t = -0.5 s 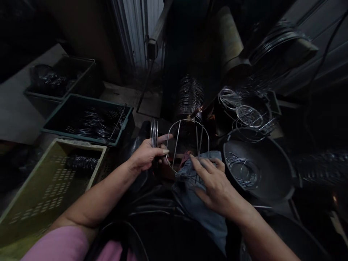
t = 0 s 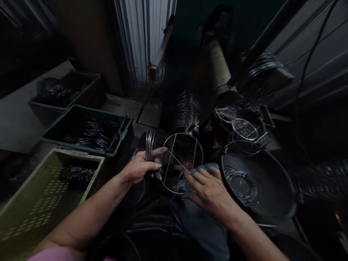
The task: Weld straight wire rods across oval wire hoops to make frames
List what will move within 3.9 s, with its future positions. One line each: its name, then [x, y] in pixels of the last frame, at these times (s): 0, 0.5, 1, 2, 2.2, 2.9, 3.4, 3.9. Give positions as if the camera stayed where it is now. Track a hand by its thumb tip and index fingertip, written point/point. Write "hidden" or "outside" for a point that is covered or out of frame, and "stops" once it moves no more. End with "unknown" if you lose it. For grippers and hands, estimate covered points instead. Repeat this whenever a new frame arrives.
oval wire hoop: [182, 163] [184, 154] [185, 149] [173, 164] [180, 170] [190, 152] [190, 153] [201, 159]
bunch of wire hoops: [150, 149] [152, 141] [152, 140] [142, 161] [146, 151] [155, 141] [155, 142] [174, 133]
bunch of straight wire rods: [181, 163] [183, 155] [185, 148] [182, 142] [194, 153] [199, 136] [199, 137] [220, 144]
left hand: [161, 165]/[166, 150] [164, 156]/[168, 141] [165, 151]/[169, 138] [146, 153]/[159, 154] [164, 164]/[166, 155] [173, 148]/[174, 140] [174, 147]/[175, 140] [194, 145]/[192, 140]
right hand: [187, 191]/[184, 174] [192, 180]/[187, 164] [194, 175]/[190, 160] [182, 159]/[182, 163] [194, 160]/[193, 164] [197, 139]/[199, 142] [199, 140]/[201, 143] [221, 150]/[218, 149]

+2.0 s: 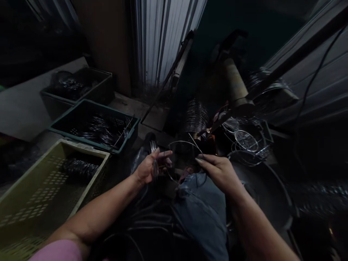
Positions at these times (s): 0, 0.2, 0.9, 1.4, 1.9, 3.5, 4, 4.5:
oval wire hoop: [185, 164] [190, 170] [201, 154] [201, 155] [211, 162] hidden hidden hidden
bunch of wire hoops: [154, 158] [158, 150] [169, 141] [169, 142] [187, 135] [159, 159] [163, 166] [164, 169]
bunch of straight wire rods: [196, 144] [204, 156] [210, 141] [211, 141] [230, 150] hidden hidden hidden
left hand: [160, 151]/[171, 154] [176, 163]/[176, 156] [186, 149]/[186, 142] [187, 148]/[187, 142] [206, 148]/[203, 143] [172, 164]/[177, 158] [175, 174]/[183, 168] [178, 178]/[181, 164]
right hand: [196, 159]/[194, 164] [205, 162]/[202, 166] [209, 143]/[209, 146] [211, 144]/[211, 148] [231, 155]/[227, 154] [189, 164]/[189, 165] unknown

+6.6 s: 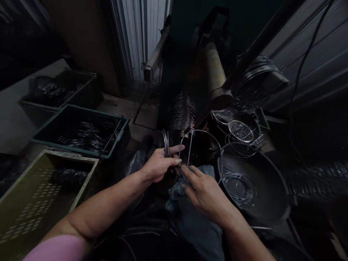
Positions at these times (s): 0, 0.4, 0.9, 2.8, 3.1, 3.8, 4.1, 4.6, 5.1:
oval wire hoop: [201, 157] [201, 155] [201, 153] [178, 175] [175, 174] [178, 167] [178, 167] [177, 167] [179, 157]
bunch of wire hoops: [166, 146] [166, 143] [166, 145] [157, 167] [153, 167] [145, 160] [145, 160] [142, 156] [143, 148]
bunch of straight wire rods: hidden hidden hidden hidden outside [233, 188] [198, 168] [175, 165] [177, 157]
left hand: [183, 161]/[184, 147] [184, 158]/[185, 145] [184, 158]/[183, 145] [169, 181]/[168, 171] [165, 179]/[165, 169] [162, 172]/[162, 159] [161, 171]/[162, 159] [158, 169]/[160, 157] [159, 158]/[162, 147]

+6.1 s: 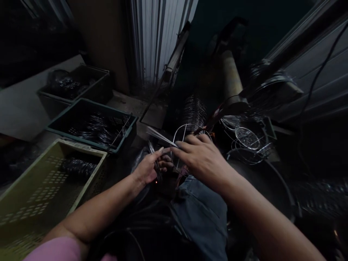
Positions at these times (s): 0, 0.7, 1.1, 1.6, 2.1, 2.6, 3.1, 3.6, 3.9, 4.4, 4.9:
oval wire hoop: [191, 147] [188, 173] [194, 159] [196, 153] [201, 160] [208, 158] hidden hidden hidden hidden hidden
oval wire hoop: hidden hidden hidden hidden hidden hidden hidden [166, 172] [184, 175] [193, 169] [194, 164]
bunch of wire hoops: [155, 159] [156, 151] [160, 142] [161, 138] [170, 134] [179, 132] [151, 160] [155, 173] [156, 167] [163, 159] [162, 155]
bunch of straight wire rods: [162, 138] [209, 153] [216, 139] [218, 143] [221, 147] [229, 149] [218, 147] [210, 163] [206, 172] [227, 170] [176, 160]
left hand: [163, 149]/[170, 150] [173, 163]/[174, 156] [177, 151]/[178, 144] [179, 144]/[180, 138] [187, 146]/[189, 140] [194, 143]/[198, 138] [159, 172]/[165, 157] [164, 189]/[174, 171] [169, 183]/[173, 169] [174, 171]/[176, 159] [176, 168]/[178, 156]
right hand: [181, 156]/[174, 152] [204, 161]/[202, 166] [205, 146]/[207, 150] [207, 138]/[209, 142] [219, 154]/[216, 156] [229, 154]/[225, 156] [204, 152]/[203, 153] [171, 179]/[172, 181] [199, 182]/[197, 180] [218, 195]/[217, 183] [179, 193]/[177, 176]

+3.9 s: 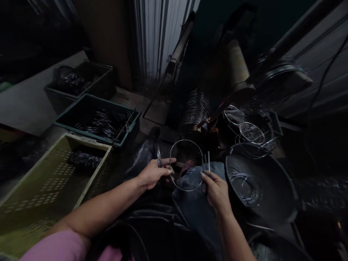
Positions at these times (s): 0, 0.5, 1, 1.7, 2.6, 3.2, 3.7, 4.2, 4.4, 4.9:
oval wire hoop: [186, 165] [196, 159] [197, 154] [212, 150] [216, 144] [195, 153] [191, 153] [193, 144] [194, 141] [194, 140]
bunch of wire hoops: [159, 157] [166, 150] [165, 145] [180, 140] [182, 133] [162, 140] [159, 139] [160, 133] [162, 130] [160, 135]
bunch of straight wire rods: [208, 163] [229, 159] [180, 150] [192, 145] [195, 139] [203, 150] [190, 150] [192, 141] [194, 137] [200, 137]
left hand: [173, 172]/[176, 160] [178, 161]/[179, 150] [179, 158]/[181, 147] [193, 154]/[195, 142] [196, 147]/[200, 136] [178, 152]/[180, 142] [174, 151]/[176, 141] [176, 142]/[178, 133] [178, 140]/[180, 130] [174, 138]/[176, 132]
right hand: [201, 172]/[200, 171] [220, 183]/[219, 172] [182, 181]/[180, 165] [196, 170]/[190, 160] [199, 162]/[193, 153] [204, 184]/[198, 165] [196, 178]/[192, 163] [200, 168]/[194, 154] [203, 165]/[197, 151] [209, 165]/[202, 153]

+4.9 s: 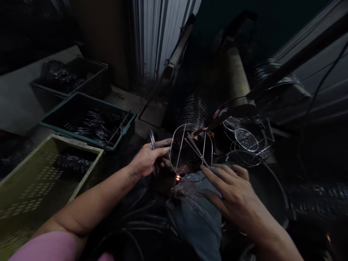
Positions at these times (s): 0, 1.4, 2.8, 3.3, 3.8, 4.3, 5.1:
oval wire hoop: [191, 152] [192, 161] [195, 164] [207, 161] [202, 151] hidden hidden
oval wire hoop: hidden hidden hidden hidden hidden [167, 174] [198, 174]
bunch of wire hoops: [154, 145] [156, 144] [171, 136] [185, 131] [172, 147] [156, 166] [163, 163]
bunch of straight wire rods: [197, 150] [211, 144] [216, 145] [229, 148] [225, 141] [180, 162] [229, 174]
left hand: [169, 149]/[172, 141] [174, 154]/[175, 147] [190, 149]/[186, 140] [203, 147]/[202, 139] [184, 145]/[183, 145] [160, 161]/[169, 152] [179, 179]/[181, 169]
right hand: [206, 183]/[199, 168] [209, 152]/[208, 154] [215, 159]/[214, 157] [229, 157]/[229, 156] [222, 149]/[223, 149] [177, 174]/[178, 172] [220, 191]/[222, 180]

